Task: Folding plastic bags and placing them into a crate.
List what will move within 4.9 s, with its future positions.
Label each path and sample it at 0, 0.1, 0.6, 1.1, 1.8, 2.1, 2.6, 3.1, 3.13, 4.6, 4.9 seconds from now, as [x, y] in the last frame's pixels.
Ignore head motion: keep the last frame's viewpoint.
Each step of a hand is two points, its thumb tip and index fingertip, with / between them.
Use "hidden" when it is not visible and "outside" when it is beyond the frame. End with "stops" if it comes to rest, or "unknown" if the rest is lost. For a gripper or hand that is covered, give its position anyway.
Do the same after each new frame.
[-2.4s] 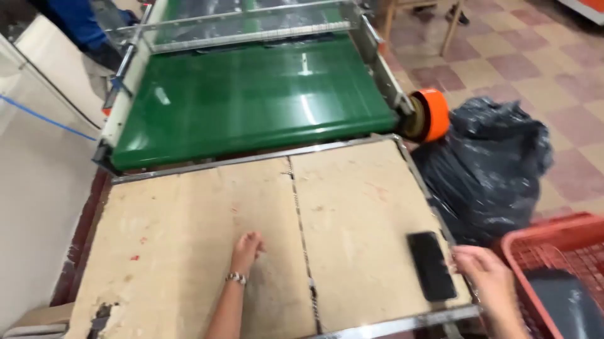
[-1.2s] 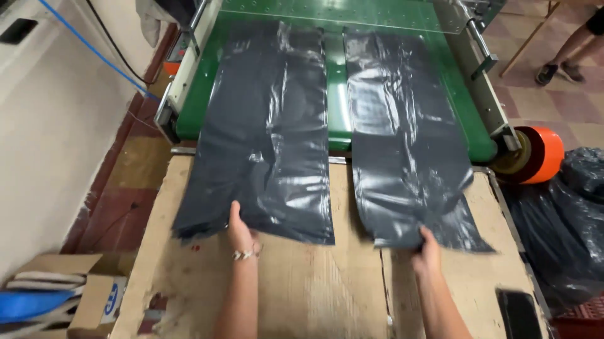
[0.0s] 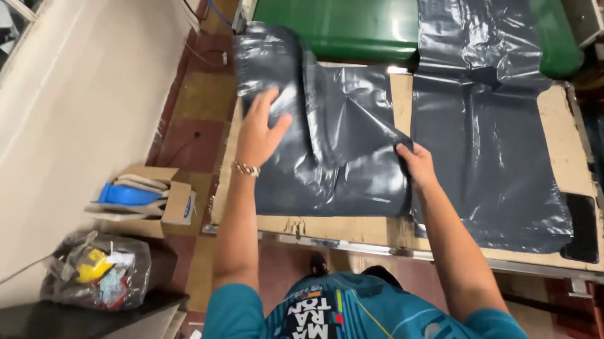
dark gray plastic bag bundle: [321, 141] [325, 135] [317, 125] [320, 114] [325, 118] [322, 117] [322, 146] [328, 167] [330, 166] [328, 153] [333, 177]
left hand: [289, 116]/[276, 90] [275, 138]/[259, 122] [264, 183]/[257, 188] [268, 188]/[256, 181] [341, 145]/[334, 123] [339, 146]/[328, 130] [252, 130]/[270, 137] [270, 144]/[262, 128] [280, 142]/[276, 126] [282, 204]/[278, 201] [329, 212]/[325, 211]
right hand: [396, 146]/[396, 147] [386, 141]/[397, 142] [382, 183]/[398, 170] [388, 170]/[397, 161] [362, 103]/[387, 86] [359, 87]/[368, 84] [392, 163]/[386, 160] [386, 139]/[382, 135] [379, 138]/[377, 132] [311, 215]/[311, 181] [334, 228]/[325, 216]

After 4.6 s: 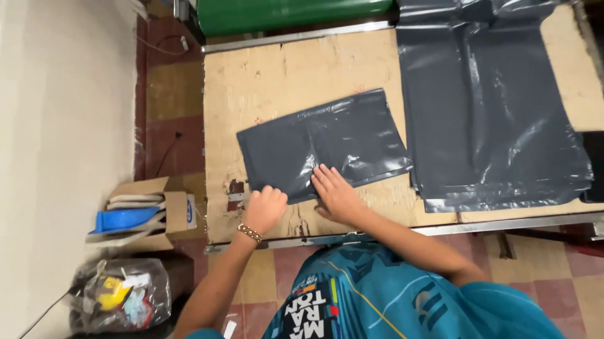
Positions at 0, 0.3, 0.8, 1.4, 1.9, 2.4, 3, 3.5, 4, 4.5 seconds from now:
dark gray plastic bag bundle: [324, 146] [335, 173] [329, 162] [320, 155] stops
dark gray plastic bag bundle: [486, 99] [486, 99] [486, 99] [476, 72] [487, 68] [506, 53] [528, 144] [507, 124] [444, 113] [443, 108]
left hand: [285, 204]/[280, 202] [338, 209]/[332, 207] [294, 160]/[289, 162] [454, 184]/[449, 156] [442, 189]/[425, 159] [459, 198]/[454, 171] [468, 257]/[467, 249] [443, 116]/[429, 103] [382, 89]/[366, 83] [463, 98]/[456, 88]
right hand: [319, 212]/[312, 176] [346, 222]/[334, 211] [393, 191]/[384, 184] [530, 129]/[576, 109] [546, 116]/[566, 104] outside outside outside [498, 59]/[520, 46] [497, 43]/[521, 35]

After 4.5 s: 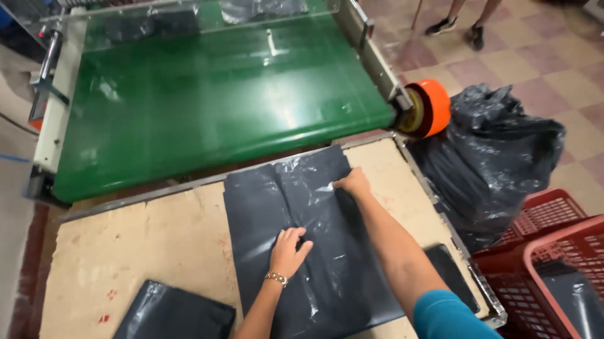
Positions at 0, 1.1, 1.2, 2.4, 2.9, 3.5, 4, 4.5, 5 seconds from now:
dark gray plastic bag bundle: [175, 315] [175, 315] [175, 315] [175, 315] [175, 315] [175, 315] [175, 315] outside [384, 315]
dark gray plastic bag bundle: [307, 245] [316, 291] [316, 297] [368, 280] [368, 306] outside outside outside [410, 331]
left hand: [311, 243]/[305, 232] [251, 261]/[233, 253] [257, 285]/[244, 279] [328, 261]/[316, 267] [332, 296]/[334, 299] outside [141, 316]/[124, 314] outside/[158, 326] [350, 295]/[340, 258]
right hand: [334, 185]/[353, 174] [385, 285]/[378, 286] [393, 288]/[382, 288] [403, 312]/[397, 317] [397, 323]/[399, 326] outside/[201, 337] outside outside/[203, 295] outside

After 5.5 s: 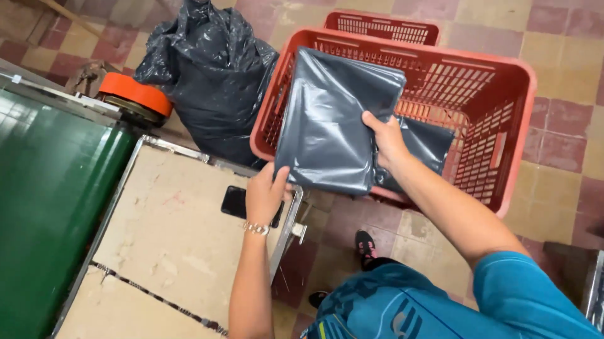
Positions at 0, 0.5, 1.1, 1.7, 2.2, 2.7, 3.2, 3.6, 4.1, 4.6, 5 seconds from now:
dark gray plastic bag bundle: [338, 122] [348, 139] [342, 137] [344, 137] [344, 137] hidden hidden hidden hidden hidden hidden
dark gray plastic bag bundle: [338, 121] [349, 136] [342, 135] [348, 136] [339, 135] hidden hidden hidden hidden hidden hidden
dark gray plastic bag bundle: hidden hidden hidden hidden hidden outside outside outside [88, 241] [151, 227] [151, 227]
left hand: [288, 168]/[286, 178] [309, 155]/[302, 151] [321, 123]/[310, 130] [336, 147]/[329, 151] [359, 177]/[349, 179] [183, 265]/[190, 257] outside outside outside outside outside
right hand: [359, 112]/[364, 110] [369, 128]/[375, 133] [360, 141]/[369, 137] [354, 122]/[348, 116] [359, 119]/[336, 109] [220, 186]/[210, 189] [141, 248]/[139, 248] [89, 227]/[111, 226] [184, 288]/[189, 290] outside outside

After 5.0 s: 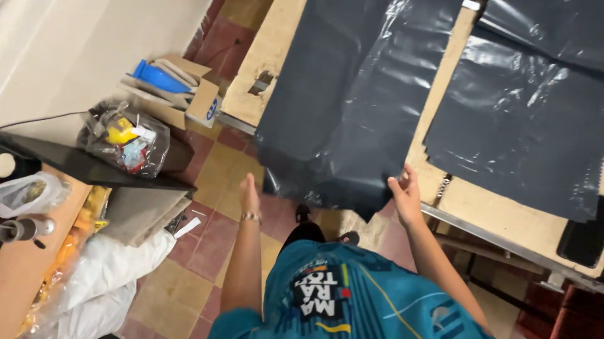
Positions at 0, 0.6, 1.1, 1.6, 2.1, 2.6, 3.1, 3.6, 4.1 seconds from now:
dark gray plastic bag bundle: [349, 94] [344, 99] [320, 126] [368, 48] [376, 36] [368, 55] [364, 67] [358, 97] [344, 96]
left hand: [251, 172]/[251, 176] [263, 149]/[263, 148] [181, 115]/[209, 131] outside/[295, 8] [289, 92]/[282, 91] [331, 77]/[324, 58] [379, 59]/[378, 47] [300, 32]/[324, 51] [272, 97]/[261, 68]
right hand: [391, 176]/[403, 162] [375, 200]/[392, 187] [475, 263]/[479, 251] [455, 20]/[465, 11] [408, 135]/[428, 134] [418, 89]/[440, 84] [419, 39]/[437, 42] [415, 96]/[420, 91] [412, 133]/[403, 123]

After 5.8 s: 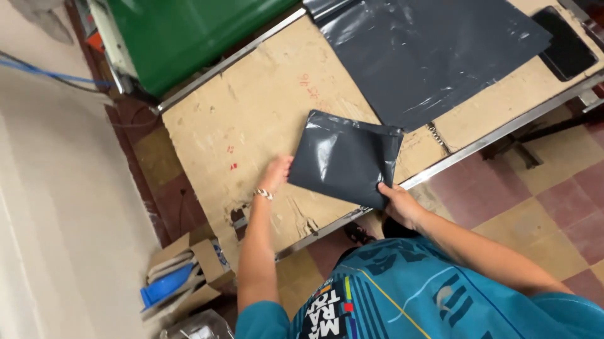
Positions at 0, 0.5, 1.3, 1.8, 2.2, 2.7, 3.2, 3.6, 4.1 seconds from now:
dark gray plastic bag bundle: [345, 158] [281, 175] [276, 179] stops
dark gray plastic bag bundle: [425, 47] [425, 47] [390, 2] outside [399, 57] [391, 56] [387, 57] [396, 53] [396, 57]
left hand: [280, 154]/[293, 156] [247, 167]/[237, 165] [437, 116]/[413, 95] [422, 112]/[411, 87] [420, 168]/[410, 163] [447, 121]/[423, 96] [454, 127]/[433, 105] [424, 154]/[401, 133] [419, 160]/[387, 138]
right hand: [373, 181]/[369, 184] [428, 113]/[426, 108] [462, 10]/outside outside [494, 90]/[501, 70] [483, 100]/[499, 88] [479, 97]/[488, 95] [497, 91]/[519, 78] [480, 97]/[494, 65]

